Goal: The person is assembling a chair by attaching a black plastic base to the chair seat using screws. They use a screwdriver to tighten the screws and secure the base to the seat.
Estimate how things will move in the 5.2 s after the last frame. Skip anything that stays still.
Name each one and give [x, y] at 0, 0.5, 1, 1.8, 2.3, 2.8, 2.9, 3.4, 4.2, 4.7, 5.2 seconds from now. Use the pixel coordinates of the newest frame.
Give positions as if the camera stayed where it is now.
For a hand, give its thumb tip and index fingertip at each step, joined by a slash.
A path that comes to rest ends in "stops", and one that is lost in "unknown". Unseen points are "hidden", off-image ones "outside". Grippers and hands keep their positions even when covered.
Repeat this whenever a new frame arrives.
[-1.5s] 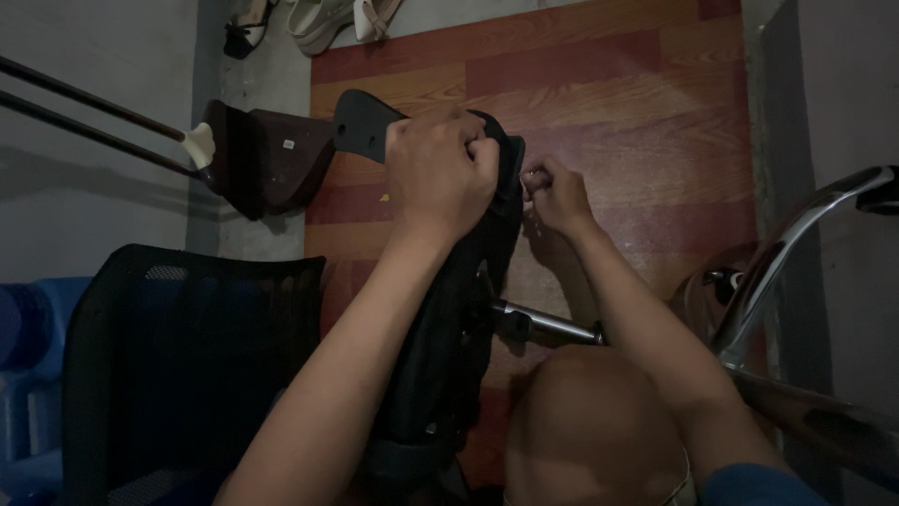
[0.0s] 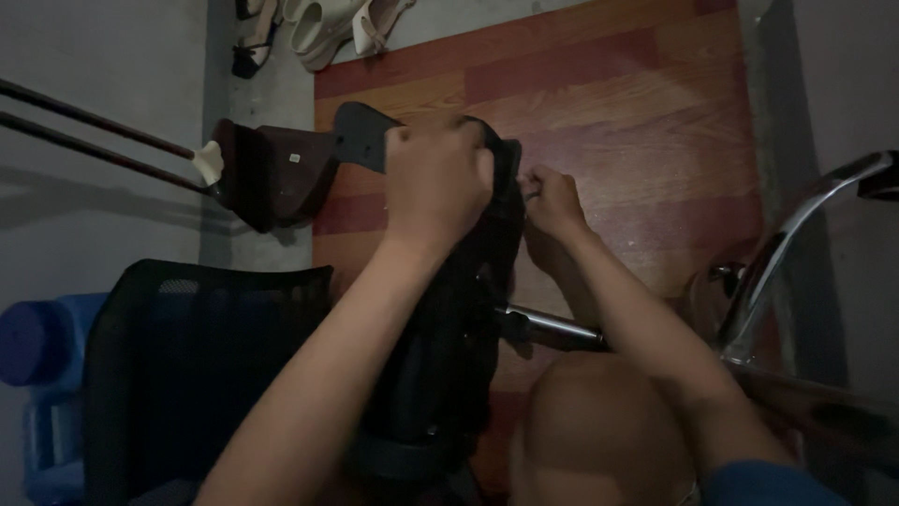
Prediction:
black office chair seat with armrests: [444, 306] [439, 298] [435, 294] [433, 292] [429, 287] [434, 290] [432, 288] [459, 295] [451, 285] [455, 279] [456, 278]
small metal hex key: [535, 188] [538, 182] [539, 180] [538, 173] [536, 170] [539, 173] [536, 170] stops
left hand: [482, 150]/[478, 150] [514, 225]/[524, 188] [517, 222]/[515, 190] [515, 244]/[513, 206] [519, 229]/[513, 194] [518, 229]/[513, 198] [519, 223]/[516, 192] [481, 105]/[485, 99] [461, 125]/[472, 126] [459, 121]/[475, 121] [457, 117]/[473, 119]

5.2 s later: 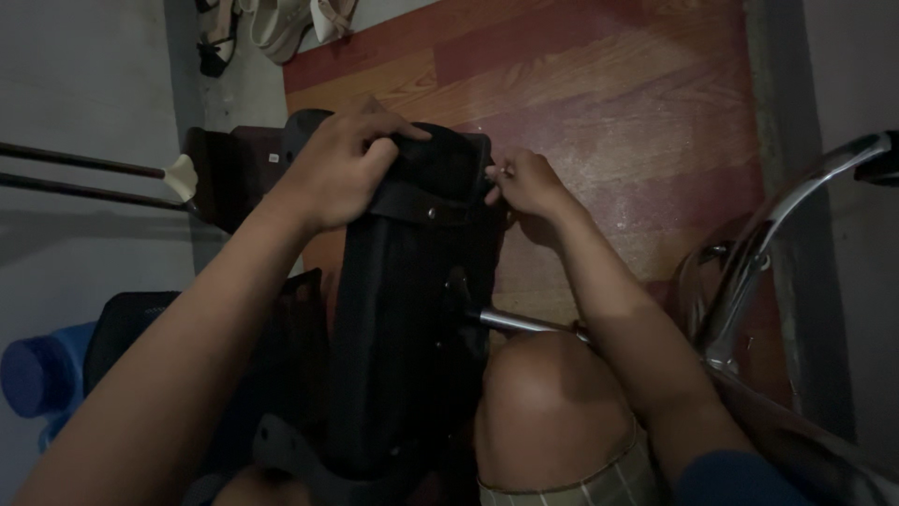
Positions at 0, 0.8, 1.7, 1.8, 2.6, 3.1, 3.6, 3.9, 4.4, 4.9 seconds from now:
black office chair seat with armrests: [412, 302] [407, 310] [409, 309] [407, 307] [404, 306] [393, 304] [398, 314] [396, 310] stops
small metal hex key: [507, 170] [504, 171] [503, 178] [501, 175] [521, 164] [554, 204] [529, 184] [510, 170] [517, 176] [518, 176]
small silver screw: [493, 173] [492, 178] [490, 179] [490, 175] [505, 166] [546, 198] hidden hidden hidden hidden
left hand: [391, 144]/[415, 141] [392, 149]/[415, 143] [392, 145]/[417, 140] [390, 144]/[416, 137] [396, 158]/[402, 148] [384, 155]/[402, 152] [392, 163]/[406, 158] [390, 163]/[406, 157] [394, 165]/[406, 159] [399, 166]/[411, 158]
right hand: [489, 171]/[495, 182] [491, 182]/[493, 184] [488, 178]/[486, 191] [488, 172]/[489, 194] [513, 164]/[508, 167] [547, 203]/[549, 207] [484, 164]/[483, 183] [478, 170]/[482, 181] [486, 174]/[477, 173] [486, 176]/[485, 184]

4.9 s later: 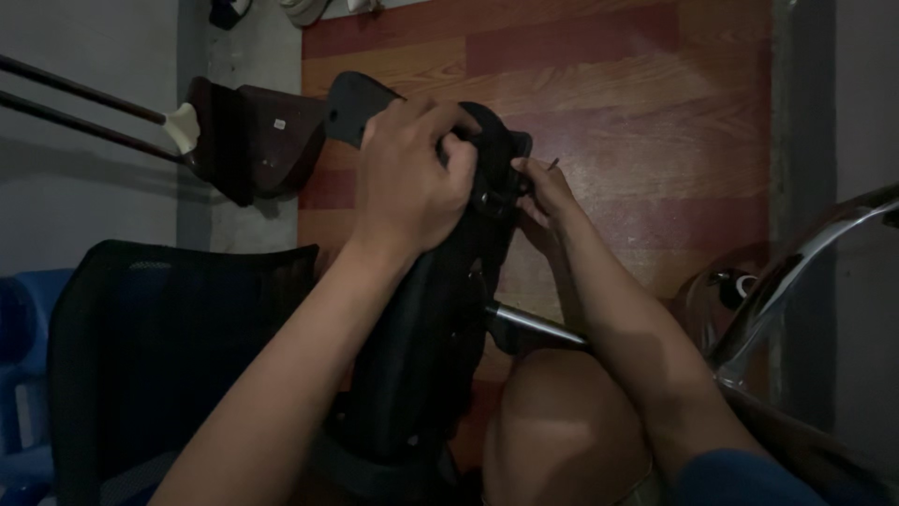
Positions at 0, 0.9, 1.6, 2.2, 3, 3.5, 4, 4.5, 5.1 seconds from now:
small metal hex key: [551, 166] [553, 164] [550, 160] [553, 160] [548, 177] [543, 172] [540, 175] stops
left hand: [457, 138]/[469, 132] [454, 139]/[464, 132] [448, 140]/[459, 141] [454, 150]/[463, 146] [449, 136]/[461, 139] [446, 136]/[459, 141] [445, 140]/[457, 143] [443, 139]/[454, 146] [438, 147]/[438, 147]
right hand: [517, 161]/[514, 170] [518, 169]/[509, 180] [518, 176]/[514, 184] [521, 180]/[519, 188] [530, 182]/[528, 180] [526, 177]/[522, 178] stops

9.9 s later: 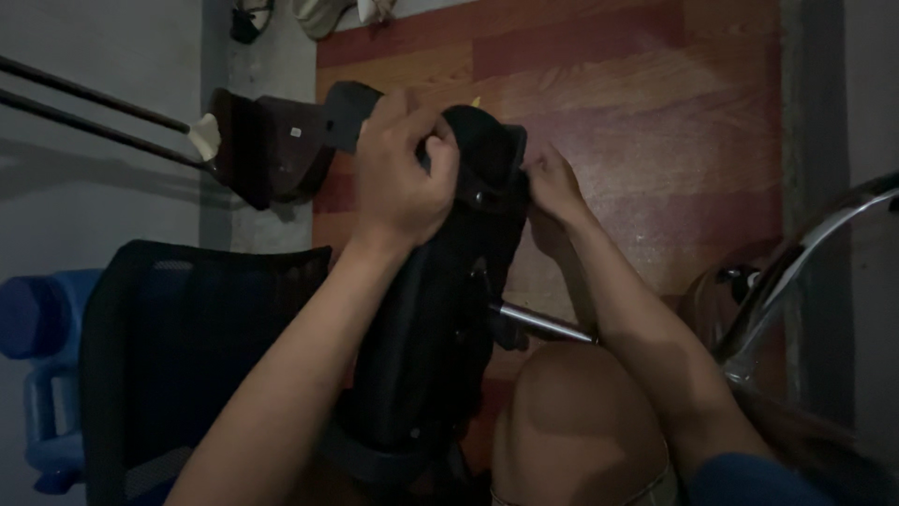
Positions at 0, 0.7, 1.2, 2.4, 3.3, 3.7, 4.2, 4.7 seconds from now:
right hand: [528, 157]/[530, 161] [532, 161]/[532, 161] [533, 156]/[531, 157] [519, 150]/[514, 166] [527, 158]/[509, 155] [526, 170]/[510, 162] [520, 168]/[516, 162] [543, 169]/[528, 164]

